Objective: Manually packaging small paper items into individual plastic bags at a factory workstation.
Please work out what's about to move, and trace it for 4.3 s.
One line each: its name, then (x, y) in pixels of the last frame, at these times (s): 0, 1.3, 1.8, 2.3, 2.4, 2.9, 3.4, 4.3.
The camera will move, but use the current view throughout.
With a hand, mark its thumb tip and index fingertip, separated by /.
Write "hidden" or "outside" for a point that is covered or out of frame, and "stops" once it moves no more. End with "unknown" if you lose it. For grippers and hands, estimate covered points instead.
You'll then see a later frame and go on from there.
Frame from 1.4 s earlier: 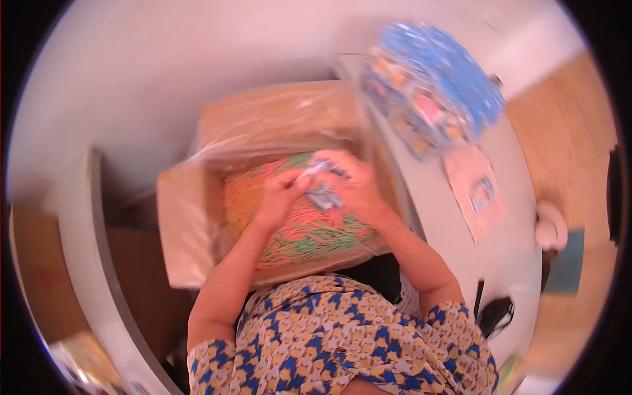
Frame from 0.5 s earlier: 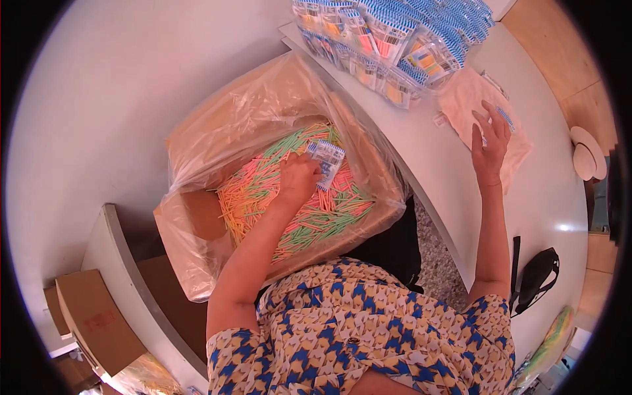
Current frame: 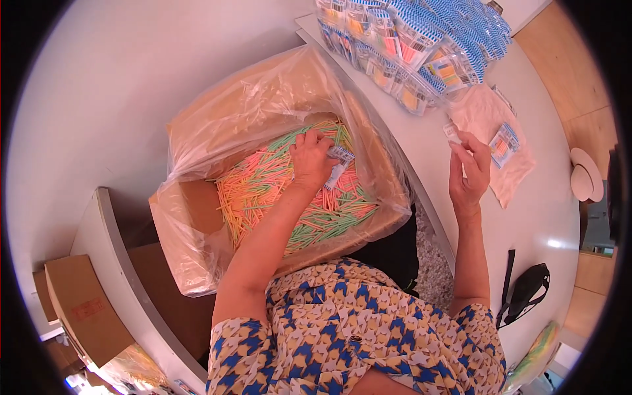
blue and white plastic packet: (339, 160) (196, 155) (197, 153) (184, 156) (188, 153) (220, 126) (203, 147) (232, 188)
left hand: (334, 159)/(331, 144) (195, 152)/(200, 146) (196, 151)/(201, 145) (185, 157)/(187, 147) (187, 154)/(190, 144) (208, 151)/(214, 151) (202, 149)/(211, 152) (234, 186)/(239, 182)
right hand: (455, 151)/(454, 143) (255, 186)/(256, 181) (256, 183)/(254, 170) (250, 181)/(250, 187) (254, 178)/(254, 184) (256, 161)/(255, 160) (268, 130)/(258, 131) (257, 126)/(254, 132)

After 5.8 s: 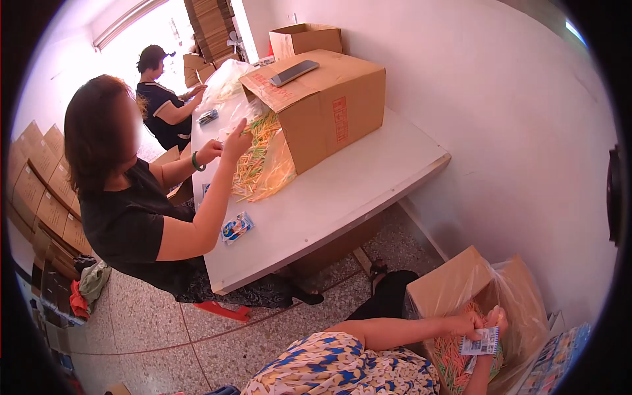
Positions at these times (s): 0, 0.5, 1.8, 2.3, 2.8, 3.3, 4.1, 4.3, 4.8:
blue and white plastic packet: (480, 341) (477, 346) (482, 335) (480, 339) (480, 341) (468, 356) (482, 358) (492, 329) (524, 347)
left hand: (476, 341)/(480, 341) (476, 344)/(476, 344) (480, 333)/(481, 334) (479, 338)/(479, 339) (477, 341)/(478, 341) (468, 349)/(465, 344) (478, 344)/(476, 341) (473, 326)/(472, 328) (490, 336)/(492, 338)
right hand: (497, 307)/(491, 319) (493, 314)/(486, 316) (462, 339)/(490, 308) (469, 334)/(488, 312) (470, 336)/(489, 314) (483, 321)/(484, 327) (498, 334)/(497, 342) (461, 361)/(461, 363) (503, 359)/(497, 367)

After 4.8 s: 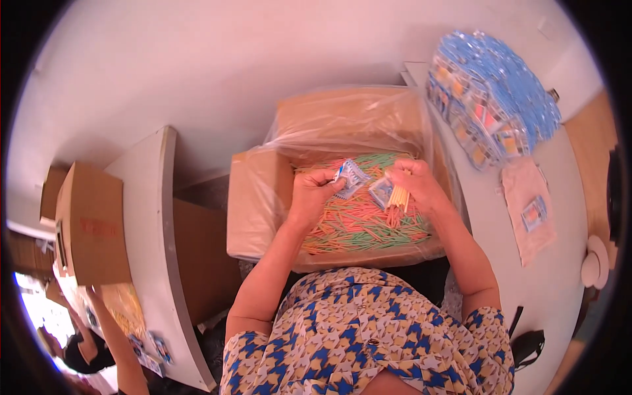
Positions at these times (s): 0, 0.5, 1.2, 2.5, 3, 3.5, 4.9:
blue and white plastic packet: (350, 178) (377, 190) (382, 185) (532, 214) stops
blue and white plastic packet: (382, 192) hidden hidden (392, 183) (395, 183) (400, 177) (310, 152)
bunch of colored paper sticks: (400, 194) (394, 182) (380, 181) hidden hidden hidden hidden
left hand: (342, 181)/(347, 178) (364, 193)/(368, 187) (365, 182)/(373, 179) (380, 180)/(376, 178) (383, 171)/(384, 165) (389, 166)/(390, 164) (300, 154)/(305, 154)
right hand: (387, 175)/(393, 185) (383, 157)/(392, 173) (386, 170)/(390, 159) (490, 200)/(490, 191) (432, 182)/(432, 171) (421, 176)/(426, 158) (309, 231)/(305, 225)

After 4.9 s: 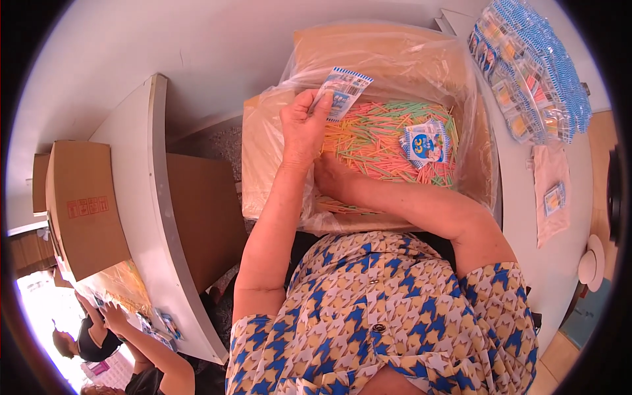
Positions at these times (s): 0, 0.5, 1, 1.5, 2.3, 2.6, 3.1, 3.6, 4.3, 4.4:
blue and white plastic packet: (342, 94) (332, 93) (330, 89) (333, 89) (331, 93) (365, 101) (412, 130) (425, 164) stops
bunch of colored paper sticks: hidden (354, 127) (349, 125) (344, 140) (370, 106) (428, 119) (462, 123) (420, 131) stops
left hand: (329, 95)/(333, 95) (319, 96)/(324, 96) (318, 92)/(323, 92) (318, 93)/(323, 94) (319, 93)/(325, 95) (355, 100)/(363, 100) (401, 128)/(408, 127) (418, 160)/(424, 153) (416, 155)/(422, 151) (417, 155)/(422, 151)
right hand: (327, 183)/(323, 176) (347, 130)/(345, 136) (344, 132)/(348, 129) (350, 155)/(346, 151) (357, 101)/(368, 113) (427, 91)/(426, 112) (459, 101)/(455, 121) (409, 124)/(419, 126) (439, 127)/(433, 129) (448, 121)/(432, 125)

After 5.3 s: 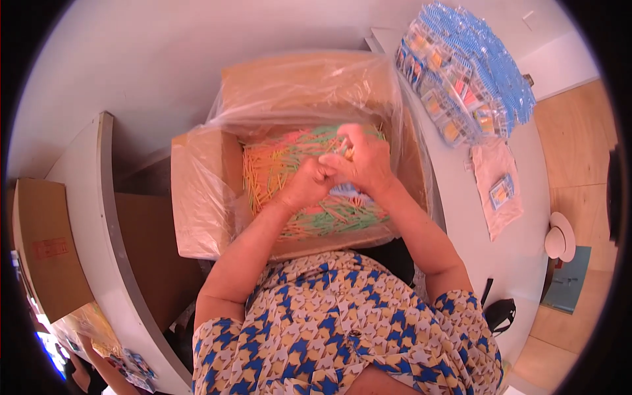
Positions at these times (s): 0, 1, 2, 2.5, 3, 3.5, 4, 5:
blue and white plastic packet: (346, 189) (347, 165) (349, 164) (347, 166) (346, 165) (348, 158) (352, 174) (351, 158)
bunch of colored paper sticks: (349, 154) (377, 206) (378, 195) (373, 194) (370, 189) (388, 179) (381, 165) (355, 160)
left hand: (345, 181)/(350, 177) (336, 163)/(339, 163) (334, 160)/(338, 162) (332, 160)/(336, 162) (336, 168)/(337, 168) (333, 166)/(336, 163) (341, 176)/(346, 168) (335, 165)/(342, 164)
right hand: (323, 159)/(341, 141) (363, 201)/(366, 202) (366, 186)/(366, 184) (362, 188)/(367, 187) (363, 180)/(369, 181) (373, 158)/(382, 170) (368, 141)/(378, 157) (363, 167)/(374, 132)

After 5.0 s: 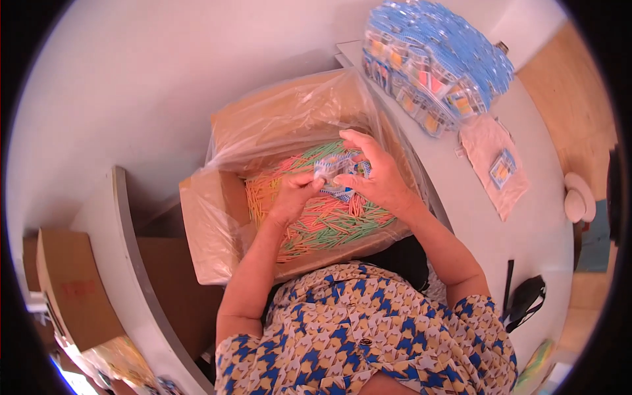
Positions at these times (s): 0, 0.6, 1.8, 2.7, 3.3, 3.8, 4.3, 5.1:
blue and white plastic packet: (334, 174) (508, 168) (497, 167) stops
blue and white plastic packet: (349, 174) (349, 174) (267, 161) (255, 157) (247, 157) (249, 158) (250, 160) (313, 174)
bunch of colored paper sticks: hidden hidden hidden hidden (287, 176) (284, 168) (311, 173) (352, 169)
left hand: (321, 184)/(327, 181) (319, 186)/(320, 179) (262, 168)/(269, 167) (244, 164)/(250, 166) (238, 165)/(244, 166) (238, 166)/(244, 164) (240, 165)/(248, 161) (302, 174)/(309, 172)
right hand: (338, 179)/(341, 145) (507, 161)/(511, 154) (304, 195)/(309, 193) (301, 217)/(297, 213) (273, 169)/(277, 174) (268, 168)/(274, 171) (298, 152)/(306, 169) (331, 169)/(337, 178)

